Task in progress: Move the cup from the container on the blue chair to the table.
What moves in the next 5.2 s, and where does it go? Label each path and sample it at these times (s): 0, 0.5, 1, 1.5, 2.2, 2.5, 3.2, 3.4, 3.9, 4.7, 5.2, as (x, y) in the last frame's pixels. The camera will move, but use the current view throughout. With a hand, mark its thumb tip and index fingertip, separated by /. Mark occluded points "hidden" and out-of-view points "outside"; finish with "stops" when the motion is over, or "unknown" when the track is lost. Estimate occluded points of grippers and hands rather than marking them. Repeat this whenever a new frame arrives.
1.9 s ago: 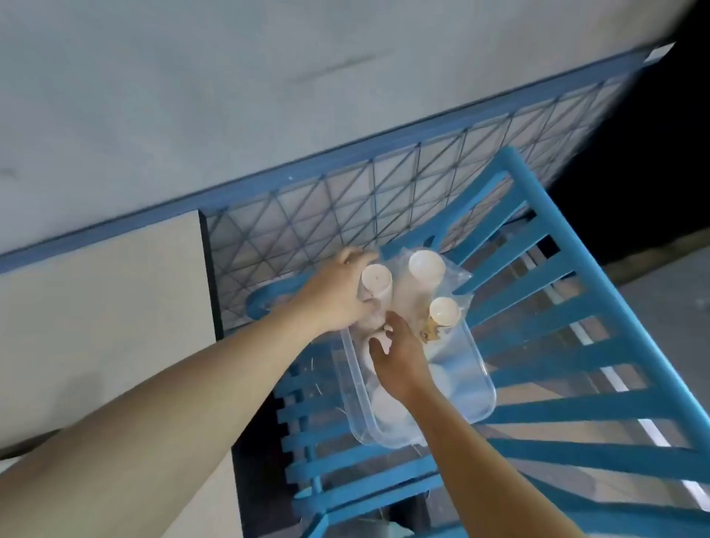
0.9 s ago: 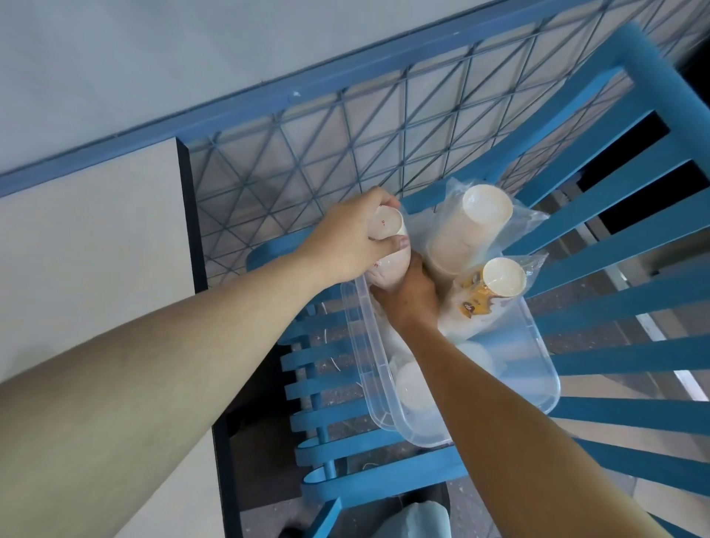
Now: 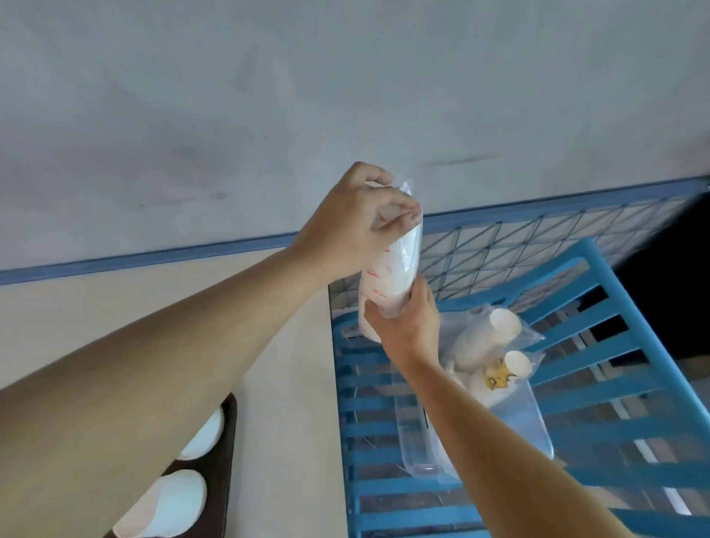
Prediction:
sleeve of white cups with red print: (390, 266) (152, 281) (60, 292) (79, 324) stops
sleeve of yellow patterned cups: (498, 377) (498, 377) (498, 377) (498, 377) (498, 377) (498, 377) (488, 379) (491, 375) (514, 346) (208, 244) (111, 284)
left hand: (413, 219)/(411, 208) (100, 264)/(112, 220) outside (8, 248)/outside (451, 326)/(461, 279) (521, 358)/(529, 331) (508, 370)/(506, 353) (508, 365)/(506, 348) (546, 322)/(541, 308) (161, 209)/(171, 177) (41, 256)/(58, 231)
right hand: (367, 303)/(400, 278) (147, 319)/(181, 279) (70, 329)/(92, 282) (127, 320)/(149, 267) (476, 389)/(492, 375) (492, 393)/(523, 381) (464, 395)/(483, 376) (468, 392)/(489, 375) (482, 371)/(513, 350) (205, 297)/(240, 265) (118, 322)/(147, 286)

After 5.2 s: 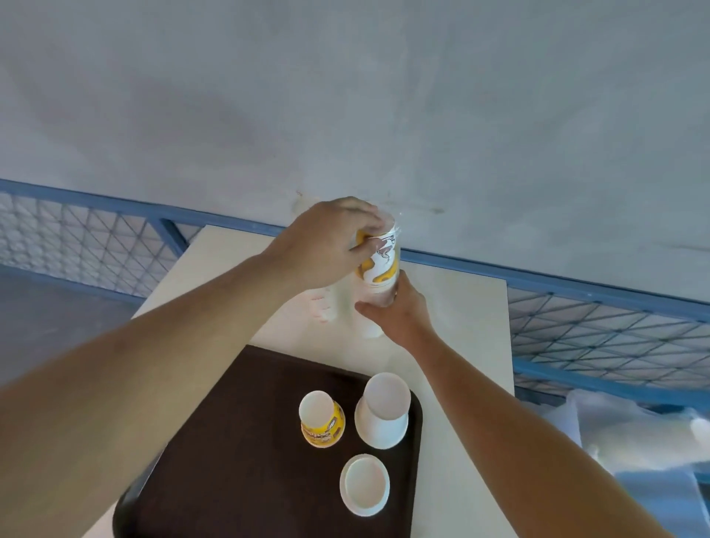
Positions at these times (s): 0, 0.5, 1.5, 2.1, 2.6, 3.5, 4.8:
sleeve of yellow patterned cups: (378, 272) (373, 274) (374, 292) stops
tall stack of plain white cups: (649, 444) (649, 444) (649, 444) (653, 441) (634, 430) (673, 327) (421, 287)
left hand: (376, 239)/(384, 221) (369, 245)/(376, 222) outside outside (692, 447)/(698, 421) outside (444, 240)/(445, 228)
right hand: (359, 304)/(381, 279) (354, 306)/(379, 277) (675, 459)/(695, 452) (622, 455)/(645, 452) (607, 448)/(634, 439) (640, 356)/(678, 334) (401, 329)/(439, 290)

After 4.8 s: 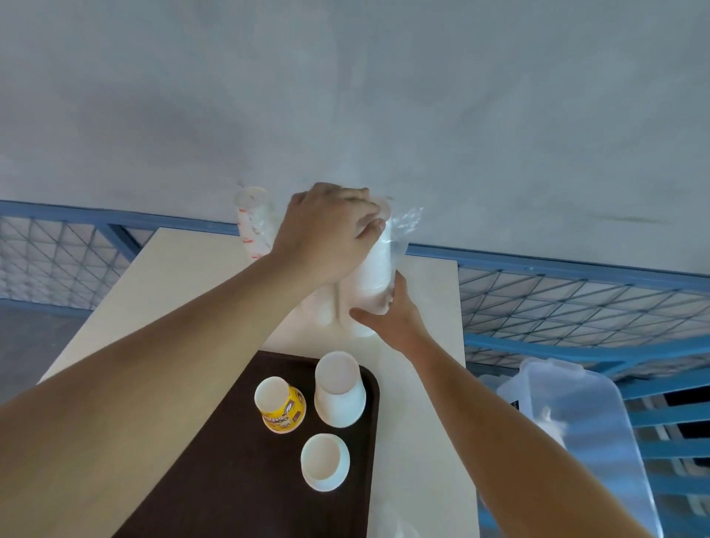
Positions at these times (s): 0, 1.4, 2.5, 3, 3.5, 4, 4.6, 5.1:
tall stack of plain white cups: (372, 270) hidden hidden (363, 257) stops
wrapped stack of wide plastic lids: (548, 430) (565, 447) (565, 418) (516, 329) (421, 346) (401, 356) (403, 351) (406, 351)
wrapped stack of translucent lids: hidden (570, 487) (577, 473) (571, 368) (459, 302) (411, 298) (408, 297) (414, 299)
left hand: (377, 219)/(380, 209) (597, 468)/(609, 430) (587, 447)/(597, 411) (549, 361)/(547, 315) (433, 371)/(437, 328) (400, 377)/(405, 332) (400, 372)/(404, 322) (419, 368)/(408, 320)
right hand: (353, 310)/(389, 272) (587, 501)/(592, 459) (597, 499)/(598, 453) (587, 390)/(605, 358) (456, 319)/(474, 286) (409, 318)/(418, 279) (409, 317)/(417, 274) (419, 327)/(430, 275)

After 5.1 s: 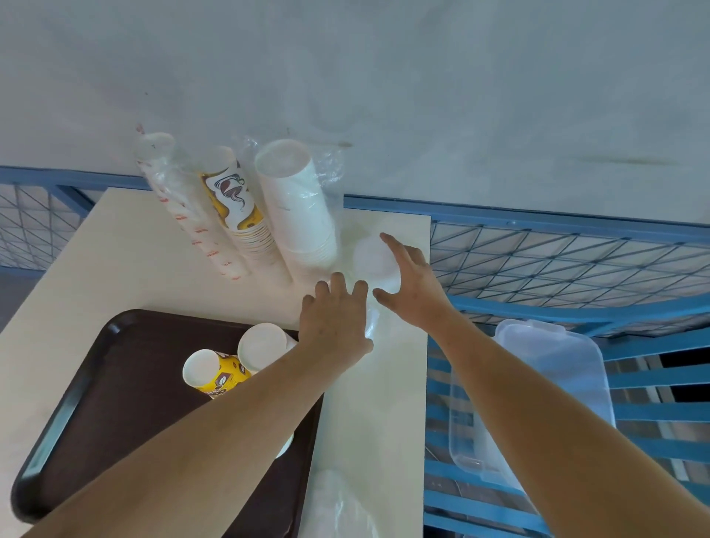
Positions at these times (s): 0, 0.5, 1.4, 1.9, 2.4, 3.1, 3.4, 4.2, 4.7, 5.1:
wrapped stack of wide plastic lids: (364, 316) (346, 316) stops
knotted bag of plastic lids: (507, 407) (507, 407) (511, 405) (503, 398) (487, 404) (519, 365) (522, 321) (383, 365) stops
wrapped stack of small plastic lids: (507, 447) (507, 447) (498, 442) (526, 431) (532, 425) (580, 396) (607, 342) (399, 296) (394, 304) (400, 309)
left hand: (368, 336)/(359, 284) (493, 347)/(486, 309) (539, 419)/(540, 399) (543, 412)/(551, 395) (505, 425)/(517, 397) (534, 393)/(555, 361) (543, 365)/(556, 304) (397, 408)/(376, 346) (388, 399)/(378, 335) (398, 400)/(374, 352)
right hand: (374, 292)/(385, 234) (536, 355)/(550, 322) (496, 465)/(503, 423) (516, 453)/(536, 417) (522, 441)/(538, 409) (570, 417)/(593, 386) (589, 361)/(626, 332) (396, 325)/(399, 273) (386, 333)/(396, 278) (405, 339)/(406, 289)

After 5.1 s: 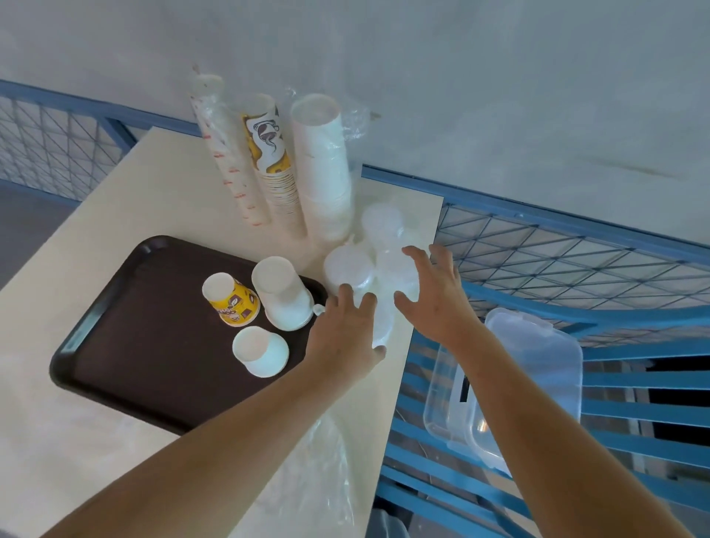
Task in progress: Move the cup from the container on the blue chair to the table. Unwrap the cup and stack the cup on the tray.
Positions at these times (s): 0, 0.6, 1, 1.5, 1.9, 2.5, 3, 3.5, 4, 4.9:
sleeve of yellow patterned cups: (275, 169) (275, 169) (275, 169) (275, 169) (275, 169) (269, 161) (272, 158) (251, 143) (245, 153) (245, 153)
tall stack of plain white cups: (324, 170) (324, 170) (324, 170) (324, 170) (324, 170) (323, 172) (327, 165) (348, 149) (392, 152) (58, 253)
clear plastic cup wrapper: hidden hidden hidden hidden hidden hidden hidden hidden (403, 157) (99, 246)
knotted bag of plastic lids: (372, 322) (350, 324) stops
left hand: (382, 344)/(368, 300) (301, 395)/(261, 329) (67, 436)/(57, 358) outside (58, 225)/(34, 134) (233, 138)/(252, 94) (246, 147)/(260, 106) (232, 142)/(237, 105) (285, 181)/(294, 201) (49, 311)/(67, 312)
right hand: (397, 294)/(406, 251) (378, 364)/(389, 318) (242, 406)/(265, 354) (153, 414)/(189, 343) (245, 249)/(316, 194) (290, 193)/(349, 176) (299, 185)/(342, 169) (315, 166)/(370, 149) (330, 164)/(408, 145) outside/(38, 266)

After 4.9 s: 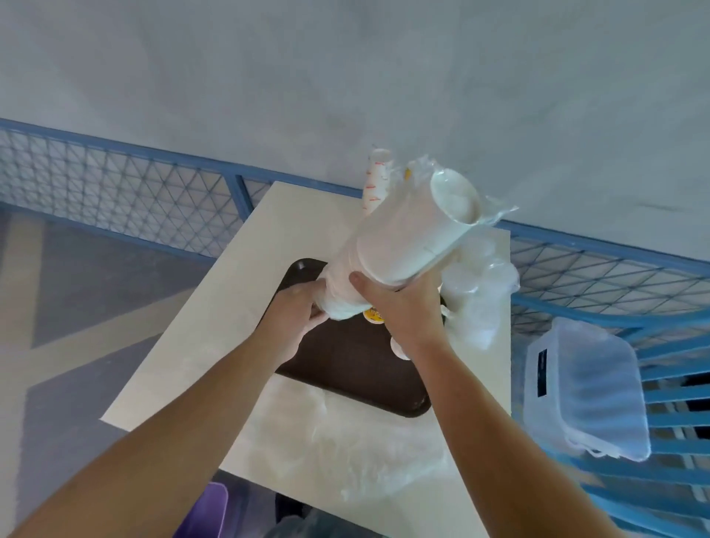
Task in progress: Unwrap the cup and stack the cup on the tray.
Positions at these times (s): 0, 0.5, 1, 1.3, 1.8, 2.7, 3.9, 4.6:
tall stack of plain white cups: (394, 244) (323, 285) (284, 278) (275, 286) (265, 276) stops
clear plastic cup wrapper: (394, 244) (329, 282) (301, 274) (297, 277) (288, 267) (294, 241) (308, 220) (296, 125)
left hand: (326, 291)/(329, 293) (294, 304)/(300, 314) (284, 243)/(279, 253) (299, 240)/(288, 262) (290, 214)/(285, 239) (286, 211)/(286, 209) (281, 229)/(282, 229) (275, 170)/(284, 156)
right hand: (354, 281)/(390, 250) (290, 304)/(329, 280) (292, 287)/(320, 266) (324, 244)/(326, 257) (323, 222)/(322, 245) (322, 228)/(319, 227) (320, 243)/(321, 241) (297, 175)/(294, 187)

